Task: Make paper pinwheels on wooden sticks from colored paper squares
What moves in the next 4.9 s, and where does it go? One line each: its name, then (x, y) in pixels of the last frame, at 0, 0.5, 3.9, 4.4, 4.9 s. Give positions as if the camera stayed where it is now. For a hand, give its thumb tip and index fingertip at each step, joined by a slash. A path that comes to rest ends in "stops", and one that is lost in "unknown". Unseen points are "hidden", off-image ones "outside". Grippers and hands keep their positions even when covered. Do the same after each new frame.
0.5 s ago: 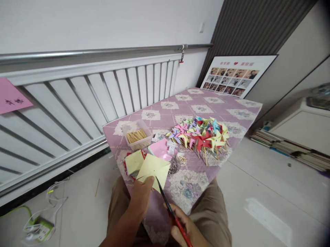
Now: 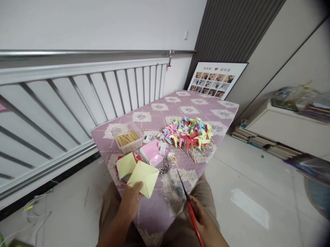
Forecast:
yellow pinwheel paper: (144, 178) (151, 189) (149, 182) (149, 183) (145, 185)
red-handled scissors: (189, 202) (187, 193) (175, 187) stops
left hand: (144, 181)/(143, 177) (149, 192)/(151, 194) unknown
right hand: (185, 208)/(184, 195) (186, 193)/(186, 187) (152, 187)/(153, 193) (152, 187)/(153, 192) (167, 193)/(167, 190)

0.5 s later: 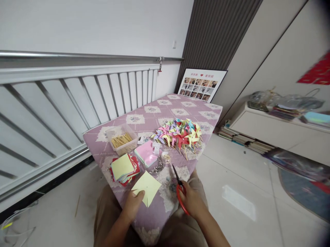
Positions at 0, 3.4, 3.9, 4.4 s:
yellow pinwheel paper: (146, 187) (145, 180) (145, 181) (141, 183)
red-handled scissors: (180, 187) (170, 181) stops
right hand: (179, 187)/(179, 182) (148, 184)/(149, 190) (147, 184)/(149, 189) (162, 187)/(162, 185)

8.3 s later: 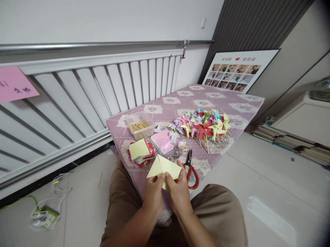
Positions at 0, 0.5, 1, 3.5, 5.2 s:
left hand: (167, 173)/(167, 169) (162, 171)/(163, 167) (157, 175)/(160, 178) (163, 178)/(166, 182) unknown
right hand: (167, 170)/(177, 160) (170, 171)/(175, 162) (176, 181)/(170, 175) (166, 176)/(171, 154) (166, 176)/(173, 155)

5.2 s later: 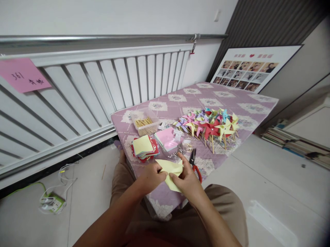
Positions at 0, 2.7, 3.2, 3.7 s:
right hand: (170, 172)/(178, 152) (176, 176)/(178, 184) (175, 173)/(179, 181) (174, 172)/(177, 177)

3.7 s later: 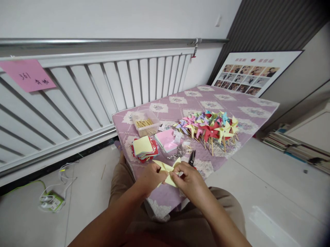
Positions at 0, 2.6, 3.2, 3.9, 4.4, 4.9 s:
yellow pinwheel paper: (168, 172) (160, 163) (159, 163) (159, 163) (158, 164) (168, 166)
small metal pin: hidden hidden hidden (173, 153) (174, 169) (176, 172)
left hand: (166, 174)/(167, 176) (159, 162)/(159, 164) (158, 162)/(159, 163) (157, 163)/(158, 164) (158, 164)/(158, 165) (166, 167)/(166, 172)
right hand: (173, 172)/(176, 177) (185, 158)/(182, 158) (169, 152)/(170, 148) (175, 153)/(176, 156) (174, 166)/(176, 172) (178, 173)/(176, 174)

